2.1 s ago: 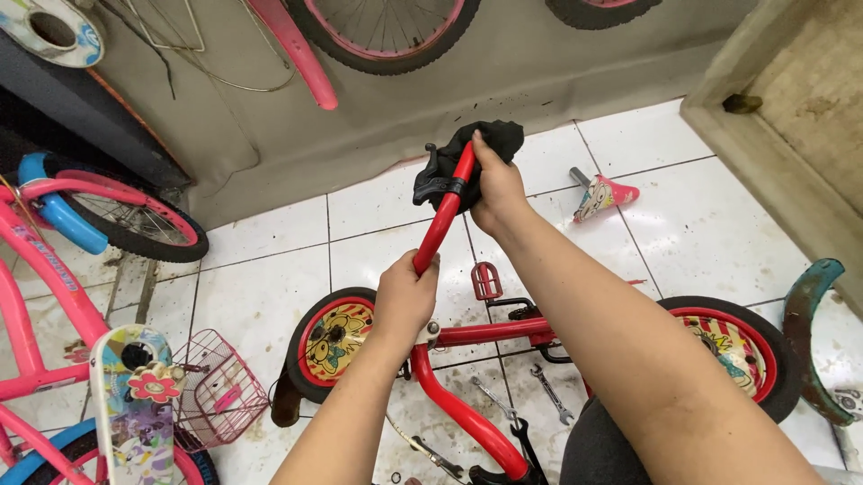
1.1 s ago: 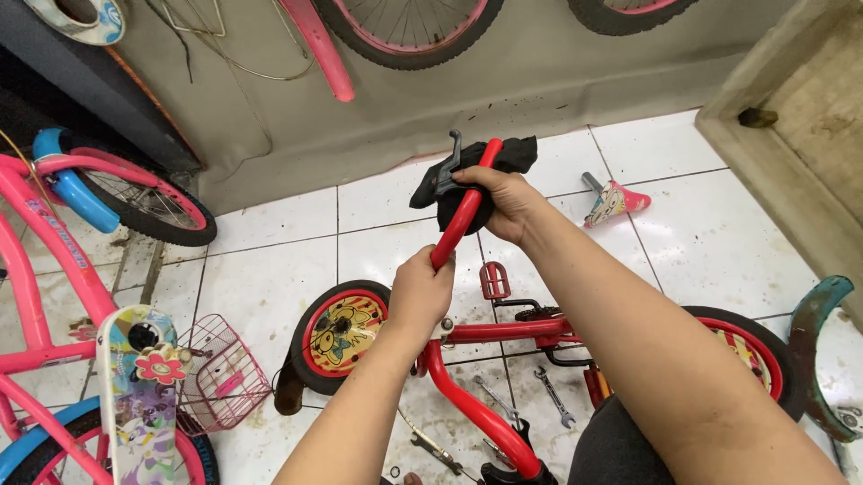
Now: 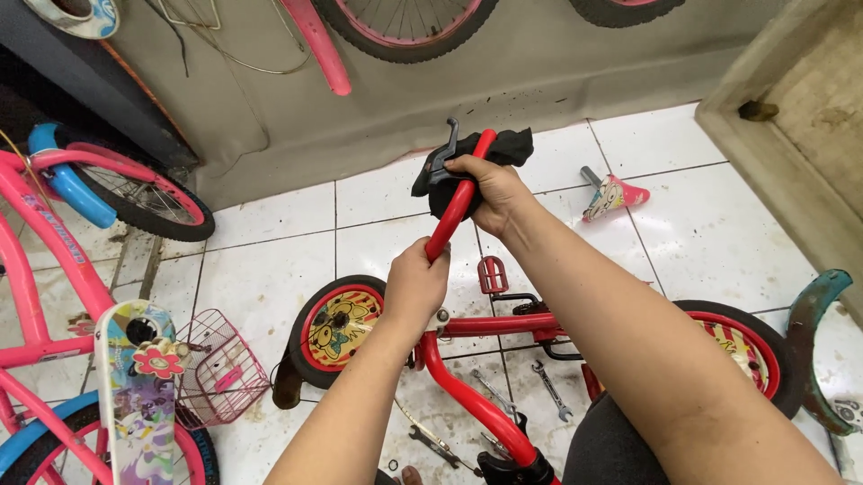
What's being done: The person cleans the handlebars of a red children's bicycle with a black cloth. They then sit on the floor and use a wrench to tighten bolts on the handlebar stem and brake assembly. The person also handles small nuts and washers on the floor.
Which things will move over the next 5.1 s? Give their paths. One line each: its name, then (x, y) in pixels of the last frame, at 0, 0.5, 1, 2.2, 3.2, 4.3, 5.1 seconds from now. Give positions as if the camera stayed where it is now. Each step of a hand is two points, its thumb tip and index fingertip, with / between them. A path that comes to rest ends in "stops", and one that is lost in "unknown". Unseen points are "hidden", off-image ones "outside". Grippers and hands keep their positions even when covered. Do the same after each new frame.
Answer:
red children's bicycle frame with handlebars: (479, 326) (488, 329) (499, 331) (511, 334) (552, 317) (546, 259) (544, 275)
black cloth: (472, 164) (507, 165) (541, 226) (579, 302) (571, 271) (597, 240) (552, 307)
left hand: (446, 247)/(447, 256) (449, 246)/(448, 256) (453, 234)/(448, 247) (461, 246)/(447, 241) (557, 412)/(550, 357) (528, 338)/(560, 282) (559, 401)/(567, 399)
right hand: (450, 169)/(463, 159) (480, 145)/(480, 159) (523, 193)/(545, 206) (614, 316)/(596, 286) (604, 292)/(596, 259) (622, 263)/(620, 227) (564, 327)/(559, 303)

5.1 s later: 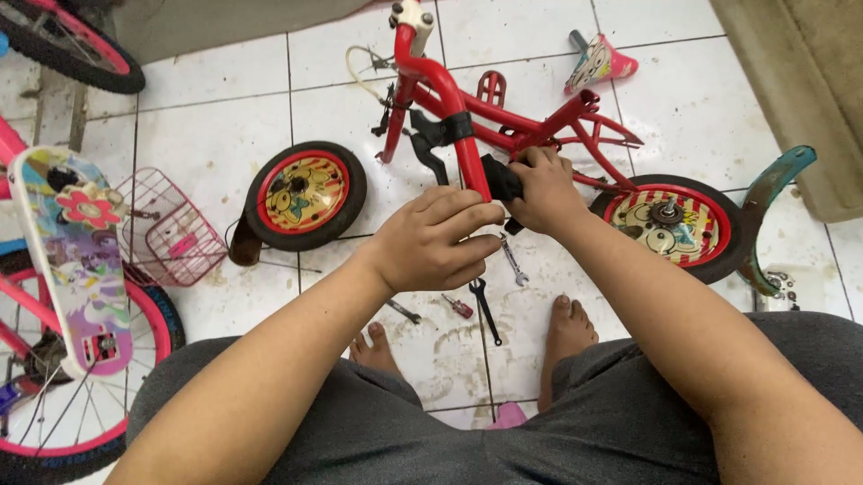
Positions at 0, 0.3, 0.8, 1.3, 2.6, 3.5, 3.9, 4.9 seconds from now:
black cloth: (502, 182) (452, 249) (423, 265) (423, 267) (420, 245) (438, 230) (427, 231) (423, 223)
left hand: (484, 243)/(492, 241) (438, 266)/(441, 245) (416, 260)/(395, 246) (400, 242)/(389, 253) (370, 223)/(399, 259) (389, 237)/(388, 245) (376, 228)/(371, 220) (378, 229)/(370, 226)
right hand: (512, 202)/(509, 179) (441, 250)/(453, 224) (426, 257)/(424, 254) (435, 243)/(435, 251) (438, 201)/(420, 207) (481, 189)/(482, 180) (470, 205)/(480, 174) (477, 209)/(489, 208)

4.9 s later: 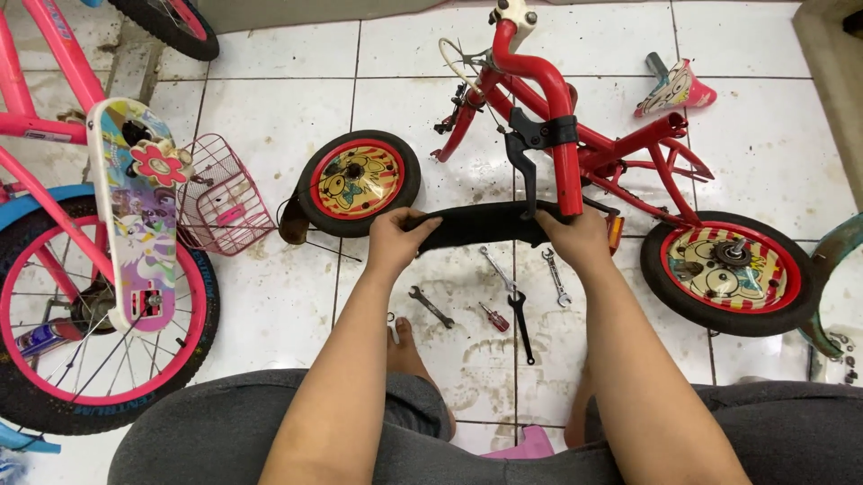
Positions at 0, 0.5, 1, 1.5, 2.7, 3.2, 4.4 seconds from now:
black cloth: (481, 225) (471, 246) (457, 250) (449, 266) (440, 254) stops
black single-ended wrench: (522, 327) (522, 327) (522, 327) (522, 327) (543, 294) (546, 304) (544, 264)
left hand: (436, 224)/(427, 220) (462, 229)/(459, 225) (449, 225)/(448, 221) (449, 248)/(425, 240) (477, 316)/(471, 297) (486, 291)/(469, 280) (432, 303)/(423, 295)
right hand: (539, 218)/(550, 219) (461, 259)/(473, 233) (476, 224)/(470, 210) (469, 260)/(487, 242) (531, 316)/(538, 293) (534, 323)/(539, 306) (542, 272)/(541, 269)

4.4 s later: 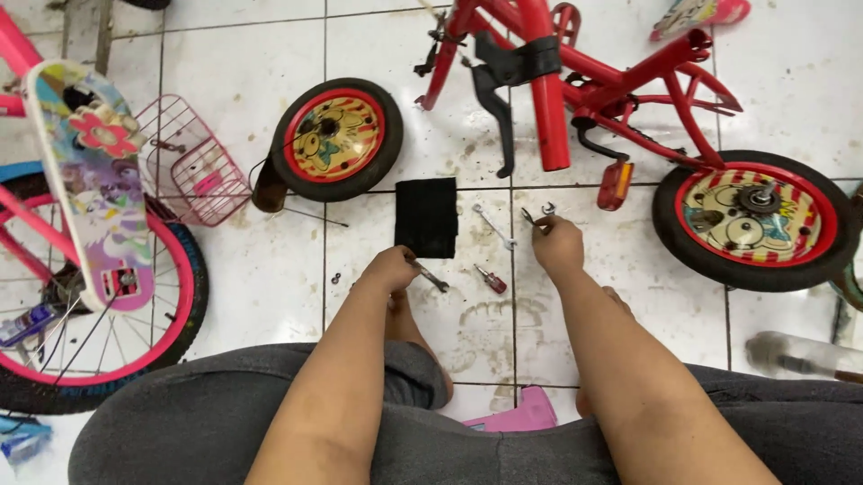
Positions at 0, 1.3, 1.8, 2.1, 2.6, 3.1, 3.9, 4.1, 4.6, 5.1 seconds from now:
dark gray double-ended wrench: (426, 273) (425, 264) (437, 262) (436, 264) (447, 258) stops
left hand: (419, 268)/(411, 259) (334, 295)/(333, 282) (321, 303)/(315, 292) (345, 288)/(341, 279) (390, 276)/(384, 267) (508, 239)/(502, 227) (614, 262)/(598, 259) (629, 256)/(607, 260) (608, 258)/(591, 247) (619, 219)/(606, 192)
right hand: (537, 232)/(536, 229) (441, 287)/(436, 260) (449, 272)/(445, 257) (446, 277)/(445, 259) (488, 275)/(486, 258) (515, 259)/(521, 242) (612, 299)/(620, 284) (639, 299)/(651, 274) (817, 249)/(806, 224) (800, 218)/(800, 193)

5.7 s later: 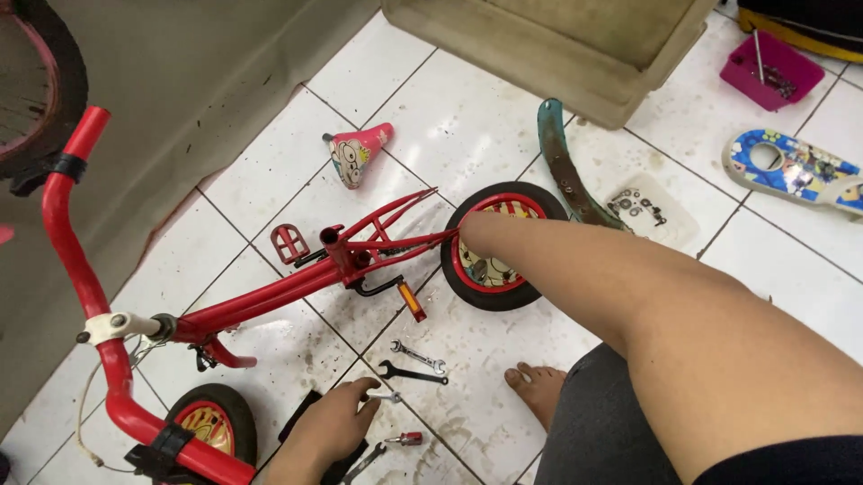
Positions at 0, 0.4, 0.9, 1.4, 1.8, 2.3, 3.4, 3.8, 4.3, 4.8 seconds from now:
red children's bicycle frame with handlebars: (270, 296) (270, 296) (270, 296) (270, 296) (273, 292) (273, 298) (282, 301) (274, 302) (268, 319) (273, 314)
left hand: (373, 403)/(375, 391) (370, 407)/(365, 389) (340, 368)/(338, 351) (308, 455)/(284, 432) (250, 413)/(244, 442) (224, 425)/(231, 445) (227, 454)/(221, 476) (206, 457)/outside (211, 465)/outside (258, 464)/outside
right hand: (485, 246)/(471, 235) (491, 241)/(486, 243) (482, 236)/(480, 239) (484, 239)/(484, 239) (503, 263)/(503, 260) (496, 246)/(496, 239) (429, 254)/(425, 257) (418, 240)/(412, 245) (406, 256)/(402, 259) (420, 258)/(405, 246)

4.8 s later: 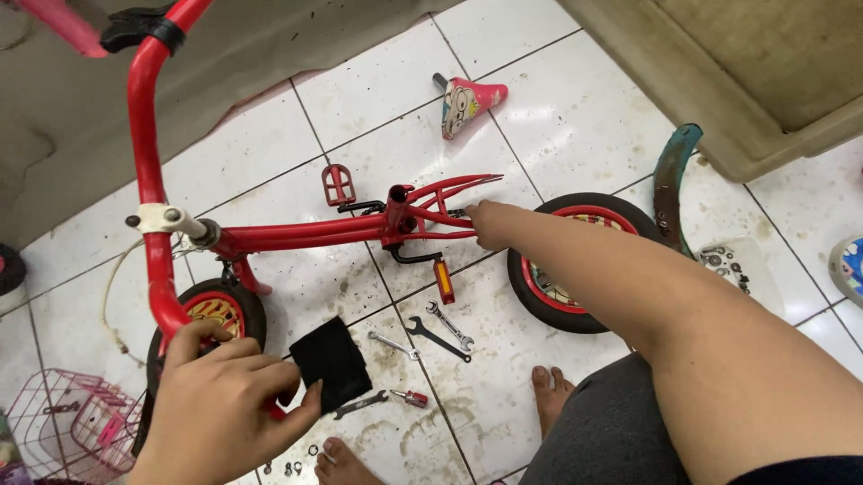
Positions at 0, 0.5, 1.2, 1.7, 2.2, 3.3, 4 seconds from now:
left hand: (310, 383)/(276, 410) (316, 407)/(289, 420) (261, 407)/(239, 417) (276, 397)/(254, 417) (251, 397)/(240, 393) (144, 371)/(137, 282) (215, 371)/(171, 285)
right hand: (487, 237)/(474, 219) (509, 250)/(495, 218) (476, 250)/(450, 199) (456, 242)/(443, 211) (447, 229)/(444, 224) (435, 227)/(444, 223) (435, 236)/(436, 227)

